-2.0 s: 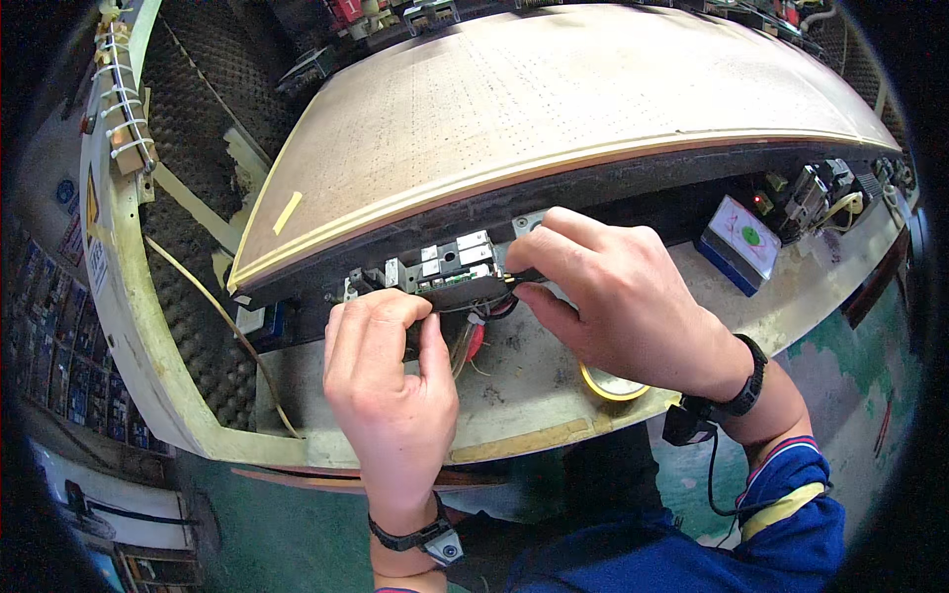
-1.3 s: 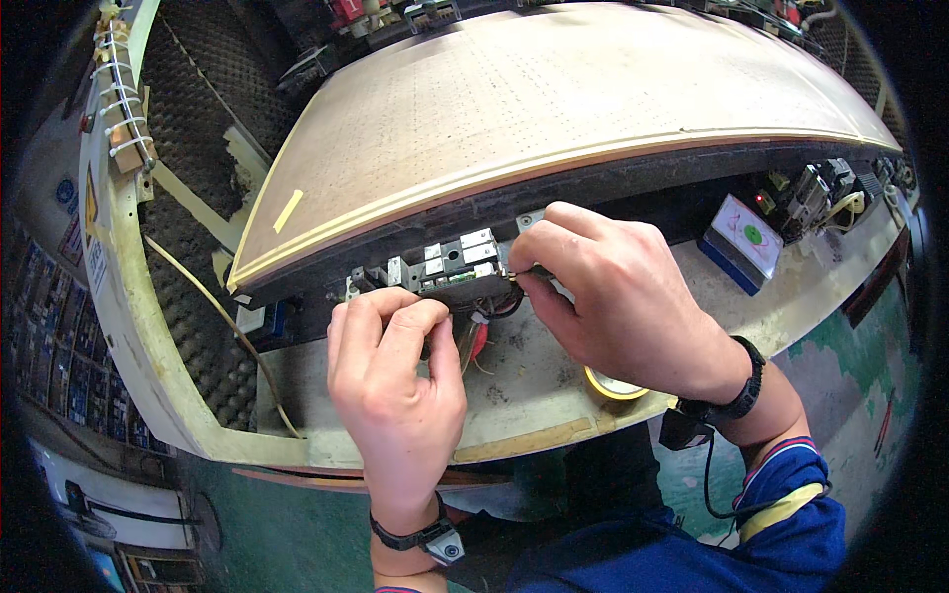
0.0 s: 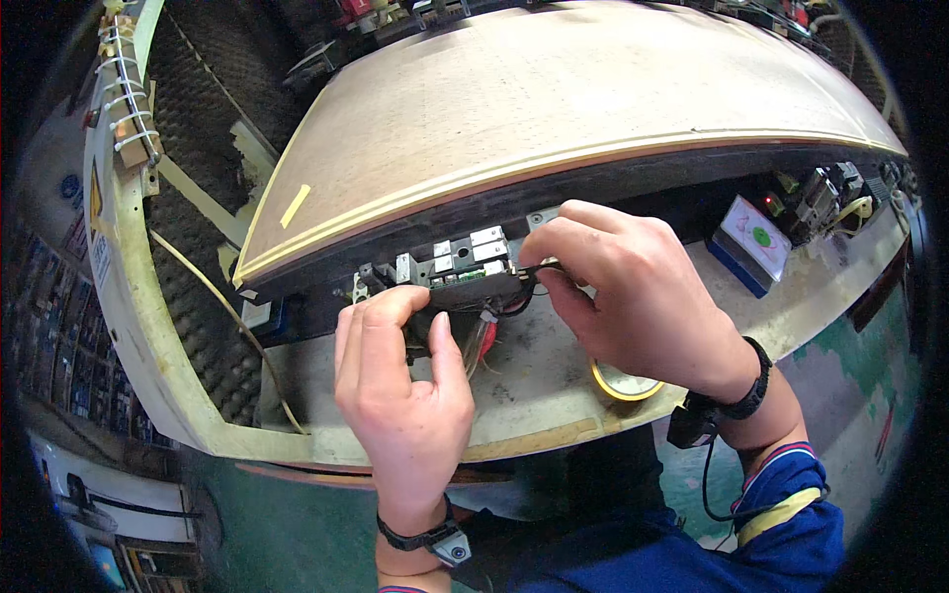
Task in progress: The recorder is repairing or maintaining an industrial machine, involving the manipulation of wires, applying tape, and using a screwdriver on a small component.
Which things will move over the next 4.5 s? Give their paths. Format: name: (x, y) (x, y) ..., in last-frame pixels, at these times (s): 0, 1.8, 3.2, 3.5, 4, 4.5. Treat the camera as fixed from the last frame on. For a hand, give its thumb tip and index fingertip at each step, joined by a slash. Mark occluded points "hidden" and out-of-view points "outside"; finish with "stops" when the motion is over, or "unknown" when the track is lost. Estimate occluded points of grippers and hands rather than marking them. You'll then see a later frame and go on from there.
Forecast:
small red-capped screwdriver: (546, 265) hidden hidden hidden hidden (540, 177)
left hand: (435, 323)/(421, 295) (434, 308)/(431, 297) (452, 303)/(427, 292) (451, 296)/(428, 287) (466, 292)/(429, 277) (384, 387)/(374, 394)
right hand: (547, 278)/(553, 266) (536, 299)/(540, 265) (519, 298)/(530, 253) (524, 295)/(533, 254) (573, 263)/(558, 236) (533, 197)/(526, 180)

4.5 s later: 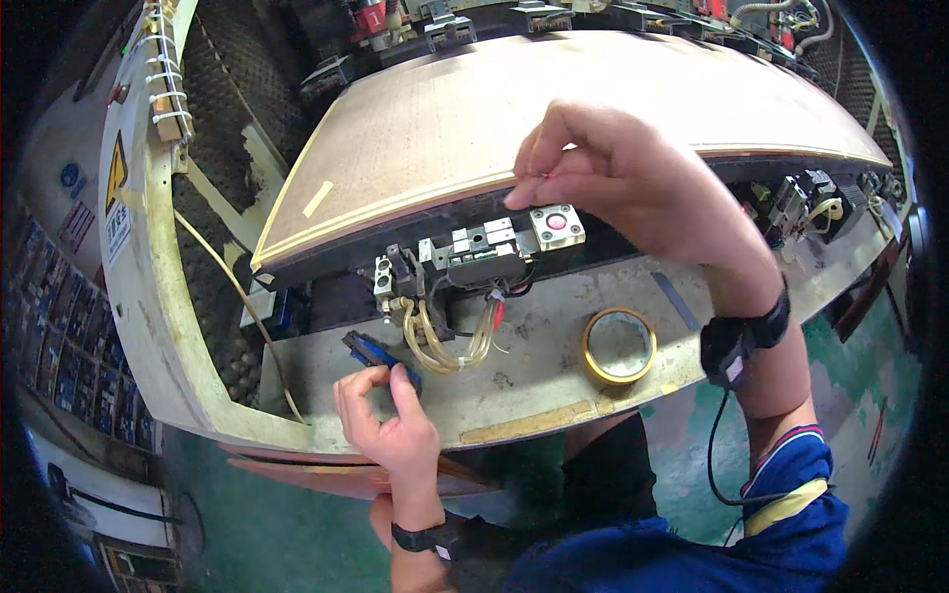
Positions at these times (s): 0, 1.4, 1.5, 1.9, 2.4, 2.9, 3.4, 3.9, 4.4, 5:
small red-capped screwdriver: (546, 178) (484, 229) (482, 237) (569, 171) (534, 259) hidden hidden hidden hidden hidden
left hand: (393, 371)/(383, 377) (410, 373)/(401, 383) (405, 373)/(401, 381) (401, 372)/(397, 381) (398, 389)/(392, 392) (418, 395)/(410, 401) (426, 399)/(417, 399) (405, 403)/(397, 399) (458, 305)/(446, 277) (444, 277)/(440, 269)
right hand: (539, 193)/(534, 180) (483, 217)/(482, 217) (483, 220)/(482, 221) (564, 139)/(543, 149) (557, 272)/(556, 254) (547, 280)/(553, 262) (551, 280)/(541, 255) (549, 277)/(542, 254) stops

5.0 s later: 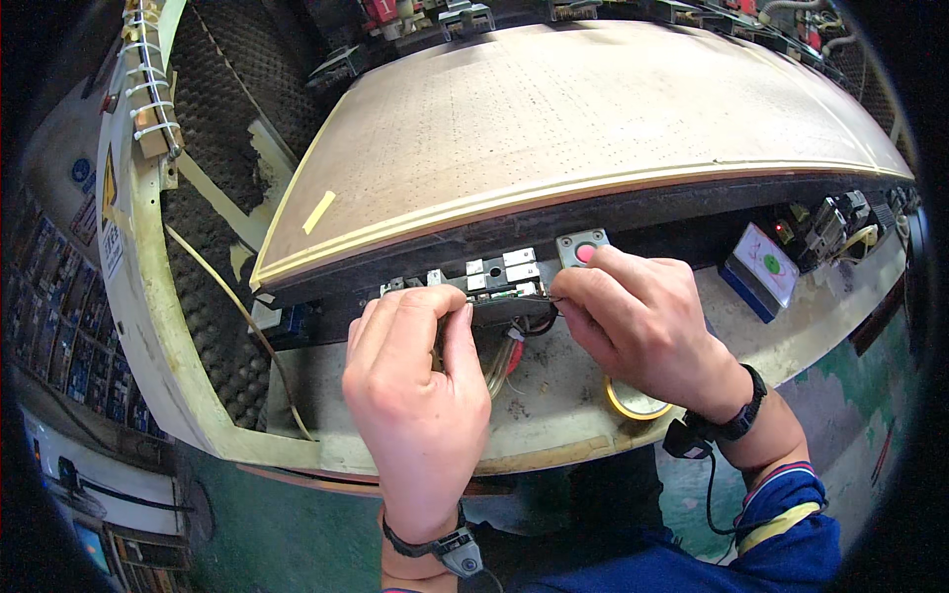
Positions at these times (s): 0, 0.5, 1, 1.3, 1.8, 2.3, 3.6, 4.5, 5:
small red-capped screwdriver: hidden hidden hidden hidden hidden hidden hidden (491, 243) (519, 258)
left hand: (453, 312)/(448, 306) (459, 308)/(457, 300) (458, 314)/(455, 304) (456, 316)/(454, 306) (458, 322)/(458, 312) (451, 325)/(453, 315) (463, 327)/(466, 316) (452, 333)/(455, 319) (484, 352)/(498, 315)
right hand: (568, 304)/(570, 290) (563, 304)/(581, 296) (566, 307)/(581, 299) (566, 309)/(579, 296) (566, 310)/(577, 293) (563, 304)/(586, 301) (586, 255)/(581, 244) (497, 228)/(499, 225) (596, 199)/(582, 196)

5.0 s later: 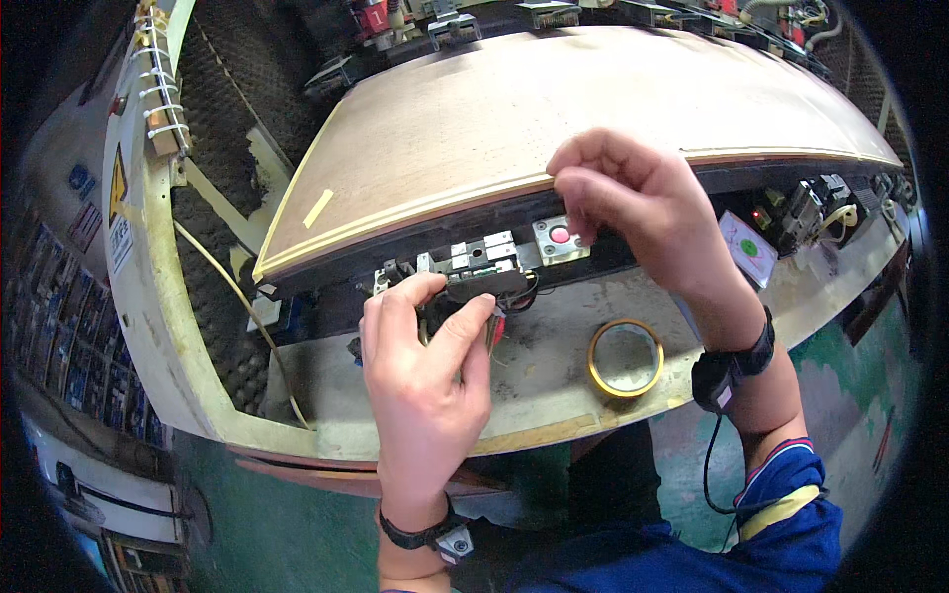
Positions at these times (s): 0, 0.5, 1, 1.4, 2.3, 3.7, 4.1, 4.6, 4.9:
small red-capped screwdriver: (497, 243) (522, 255) (545, 267) (545, 268) (548, 268) hidden hidden hidden hidden
left hand: (469, 332)/(481, 295) (493, 345)/(502, 307) (499, 347)/(507, 308) (501, 342)/(507, 304) (488, 351)/(494, 317) (413, 397)/(406, 401) (418, 395)/(411, 399) stops
right hand: (562, 185)/(552, 185) (574, 268)/(563, 255) (544, 280)/(550, 263) (545, 273)/(552, 270) (548, 279)/(555, 273) (545, 277)/(547, 271) (550, 276)/(549, 273) (555, 283)/(552, 277) (545, 288)/(548, 278)

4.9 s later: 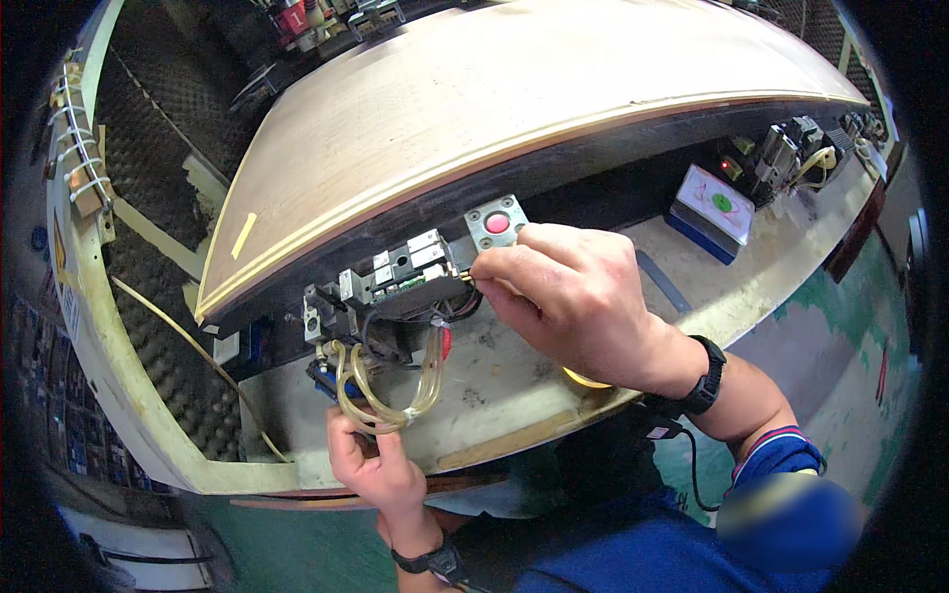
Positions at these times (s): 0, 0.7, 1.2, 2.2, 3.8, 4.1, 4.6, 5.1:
thin wire with brass-colored tip: (466, 274) (468, 274) (466, 275) (484, 281) (477, 316) (515, 313) (508, 305) (506, 266)
flat dark metal blade: (663, 282) (663, 282) (663, 282) (663, 282) (663, 282) (663, 282) (639, 280) (631, 245)
left hand: (383, 415)/(379, 418) (386, 413)/(381, 417) (388, 409)/(384, 417) (389, 411)/(386, 418) (498, 326)/(475, 294) (519, 318)/(512, 298) (511, 317)/(502, 298) (508, 283)/(500, 272)
right hand: (494, 283)/(493, 273) (498, 294)/(499, 277) (492, 278)/(491, 271) (506, 287)/(515, 277) (687, 282)/(692, 273) (694, 284)/(696, 267) (678, 286)/(679, 276) (646, 243)/(651, 229)

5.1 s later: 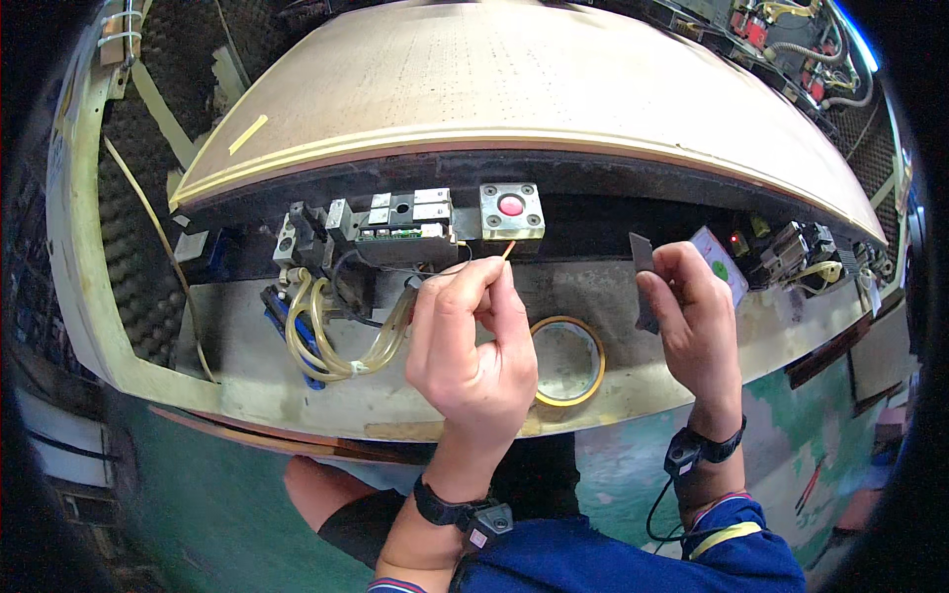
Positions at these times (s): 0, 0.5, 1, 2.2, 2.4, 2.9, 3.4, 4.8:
thin wire with brass-colored tip: (507, 252) (518, 239) (527, 241) (499, 331) (487, 334) (505, 333) (533, 299) (542, 286)
flat dark metal blade: (645, 274) (580, 249) (532, 200) (587, 18) (574, 41) (555, 65) (545, 61) (455, 170)
left hand: (501, 271)/(498, 256) (509, 255)/(505, 243) (516, 257)/(510, 246) (488, 358)/(480, 331) (483, 355)/(471, 333) (498, 352)/(481, 327) (529, 325)/(510, 301) (540, 313)/(518, 284)
right hand: (641, 281)/(651, 270) (588, 279)/(599, 243) (578, 242)/(576, 223) (652, 116)/(651, 120) (634, 107)/(632, 112) (639, 127)/(633, 121) (664, 167)/(651, 136) (577, 299)/(555, 250)

